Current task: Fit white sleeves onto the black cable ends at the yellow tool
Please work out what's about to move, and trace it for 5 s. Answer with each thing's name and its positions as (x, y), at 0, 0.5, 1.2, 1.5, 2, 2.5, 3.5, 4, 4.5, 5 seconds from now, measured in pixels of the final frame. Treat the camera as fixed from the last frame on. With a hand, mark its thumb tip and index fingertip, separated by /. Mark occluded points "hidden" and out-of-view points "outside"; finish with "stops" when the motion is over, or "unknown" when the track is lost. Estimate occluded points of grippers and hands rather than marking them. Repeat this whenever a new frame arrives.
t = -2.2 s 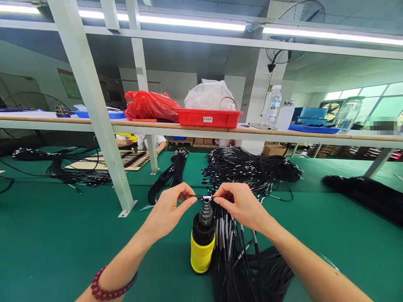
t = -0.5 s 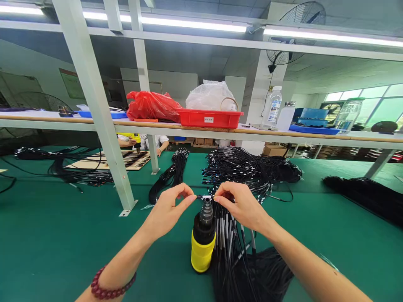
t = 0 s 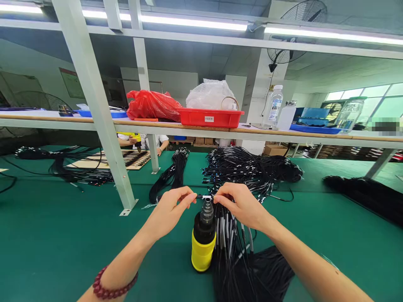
black cable with white sleeve: (207, 197) (208, 196) (206, 195) (206, 198) (207, 198) (208, 200) (244, 202) hidden hidden hidden
left hand: (198, 193)/(194, 207) (198, 198)/(197, 201) (196, 192)/(193, 200) (194, 189)/(187, 211) (199, 193)/(193, 204) (198, 191)/(190, 214) unknown
right hand: (215, 196)/(215, 204) (217, 198)/(219, 203) (216, 198)/(217, 205) (217, 198)/(219, 209) (216, 196)/(220, 207) (218, 196)/(227, 214) (247, 202)/(245, 196) (250, 197)/(247, 192) (230, 241)/(217, 226) (225, 208)/(232, 220)

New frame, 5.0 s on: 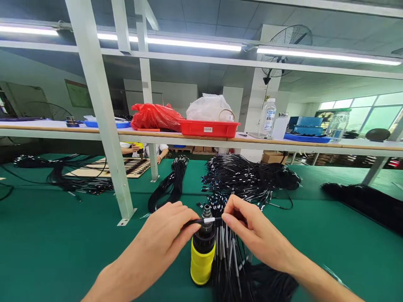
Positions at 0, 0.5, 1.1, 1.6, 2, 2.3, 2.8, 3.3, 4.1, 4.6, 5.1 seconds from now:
black cable with white sleeve: (209, 221) (209, 207) (209, 204) (208, 204) stops
left hand: (197, 228)/(198, 228) (199, 206)/(185, 221) (199, 200)/(190, 214) (200, 200)/(192, 211) (198, 198)/(192, 213) (198, 198)/(190, 215) (199, 201)/(195, 205) (199, 198)/(193, 215) (198, 202)/(197, 206) (198, 200)/(194, 208) (197, 198)/(192, 209)
right hand: (223, 214)/(230, 226) (216, 206)/(224, 211) (215, 203)/(222, 208) (215, 204)/(222, 208) (216, 202)/(216, 213) (215, 203)/(216, 211) (217, 204)/(215, 209) (216, 201)/(215, 211) (217, 203)/(217, 210) (214, 203)/(215, 212) (213, 204)/(216, 214)

